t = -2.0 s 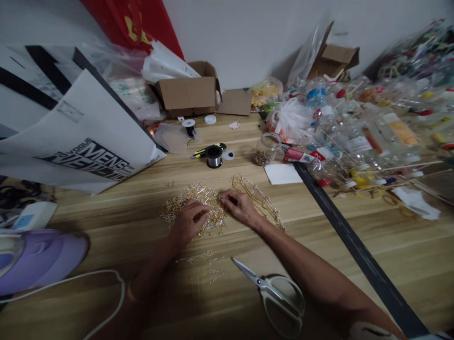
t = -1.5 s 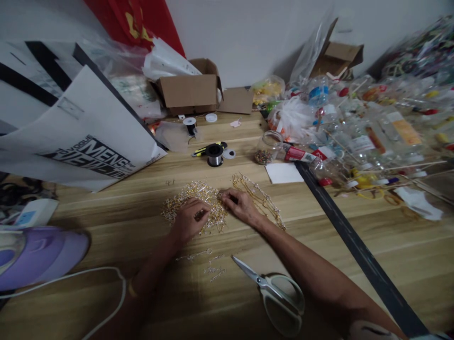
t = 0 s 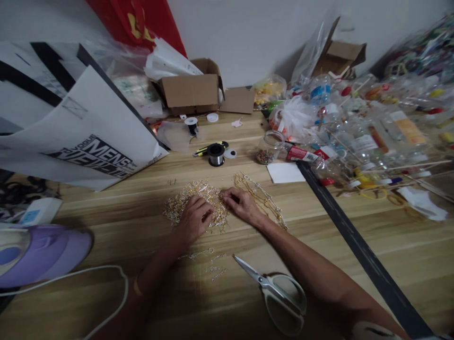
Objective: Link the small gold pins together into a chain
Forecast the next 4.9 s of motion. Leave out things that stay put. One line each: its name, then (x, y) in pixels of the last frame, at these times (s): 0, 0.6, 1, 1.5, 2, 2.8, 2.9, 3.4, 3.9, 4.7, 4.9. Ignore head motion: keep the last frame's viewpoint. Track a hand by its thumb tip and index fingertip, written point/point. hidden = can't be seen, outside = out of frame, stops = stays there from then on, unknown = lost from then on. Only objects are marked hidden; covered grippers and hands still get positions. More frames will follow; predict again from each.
small gold pin: hidden hidden hidden hidden hidden (203, 204) (205, 204) (210, 204) (215, 206) stops
left hand: (212, 211)/(213, 216) (209, 210)/(212, 214) (210, 209)/(210, 207) (213, 209)/(212, 212) (215, 210)/(214, 214) (206, 203)/(203, 206) (207, 204)/(204, 205) (212, 207)/(210, 205) (216, 210)/(216, 209) (217, 208)/(213, 203) (218, 209)/(213, 205)
right hand: (225, 199)/(224, 202) (225, 199)/(224, 201) (225, 199)/(224, 201) (224, 199)/(224, 202) (225, 199)/(224, 201) (225, 198)/(224, 201) (225, 199)/(224, 202) (224, 199)/(223, 201) (218, 210)/(214, 209) (220, 208)/(219, 211) (219, 209)/(218, 212)

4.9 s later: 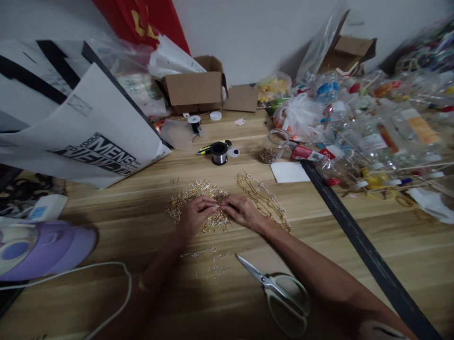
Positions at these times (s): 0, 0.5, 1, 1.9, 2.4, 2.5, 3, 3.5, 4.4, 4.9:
left hand: (221, 208)/(216, 204) (220, 209)/(216, 208) (219, 209)/(216, 209) (218, 207)/(215, 207) (204, 197)/(200, 196) (194, 194)/(191, 191) (198, 198)/(200, 191) (220, 213)/(221, 204) (220, 222)/(221, 225) (233, 260)/(229, 267)
right hand: (222, 208)/(221, 211) (221, 210)/(219, 211) (218, 215)/(217, 213) (221, 210)/(219, 210) (223, 207)/(221, 207) (224, 207)/(222, 208) (224, 208)/(222, 208) (221, 214)/(219, 214) (224, 208)/(222, 210) (229, 200)/(227, 201)

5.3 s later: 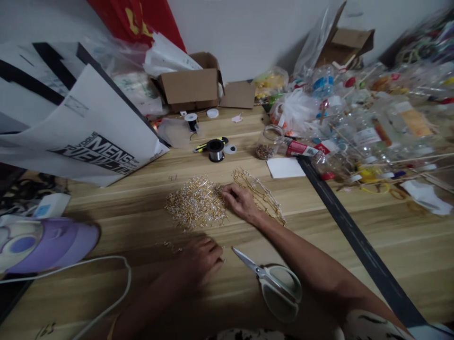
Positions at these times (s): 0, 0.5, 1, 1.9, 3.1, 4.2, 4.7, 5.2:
left hand: (221, 261)/(217, 263) (210, 208)/(214, 197) (205, 220)/(206, 226) (207, 230)/(208, 237) (208, 229)/(210, 234) (211, 224)/(213, 229) (212, 224)/(214, 229) (210, 236)/(209, 243)
right hand: (224, 194)/(223, 195) (219, 204)/(218, 203) (207, 221)/(206, 221) (218, 234)/(211, 231) (219, 232)/(210, 228) (222, 227)/(215, 223) (224, 225)/(216, 223) (222, 223)/(219, 221)

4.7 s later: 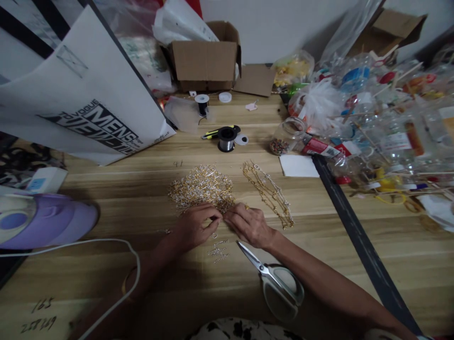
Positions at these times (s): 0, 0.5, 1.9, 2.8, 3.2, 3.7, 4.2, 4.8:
short chain of linked gold pins: hidden (212, 233) (201, 232) stops
left hand: (220, 218)/(221, 223) (217, 230)/(214, 236) (217, 225)/(215, 224) stops
right hand: (231, 220)/(224, 217) (230, 217)/(227, 215) (225, 226)/(222, 224) stops

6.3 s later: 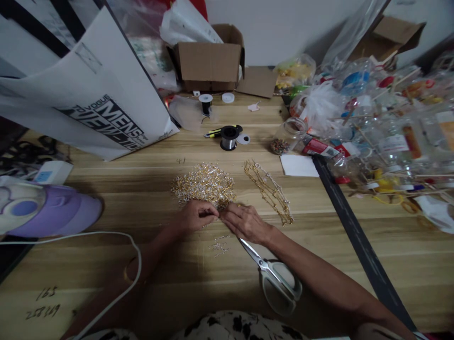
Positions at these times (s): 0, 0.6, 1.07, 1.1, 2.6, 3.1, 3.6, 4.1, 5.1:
short chain of linked gold pins: (207, 224) (214, 222) stops

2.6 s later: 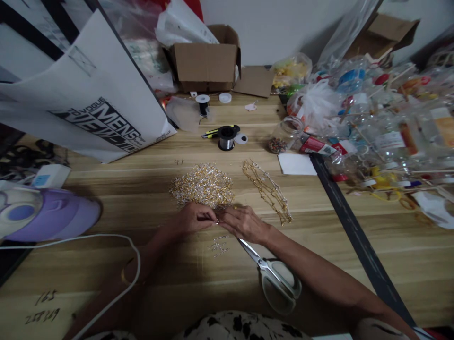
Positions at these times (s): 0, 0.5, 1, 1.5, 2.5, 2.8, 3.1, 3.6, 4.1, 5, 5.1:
left hand: (215, 224)/(216, 224) (215, 223)/(215, 225) (216, 222)/(217, 224) (216, 222)/(215, 225) (216, 220)/(213, 221) (213, 217)/(213, 219) (208, 216)/(212, 221) (208, 217)/(212, 224) (208, 216)/(212, 223) (216, 216)/(218, 217) (218, 217)/(219, 219)

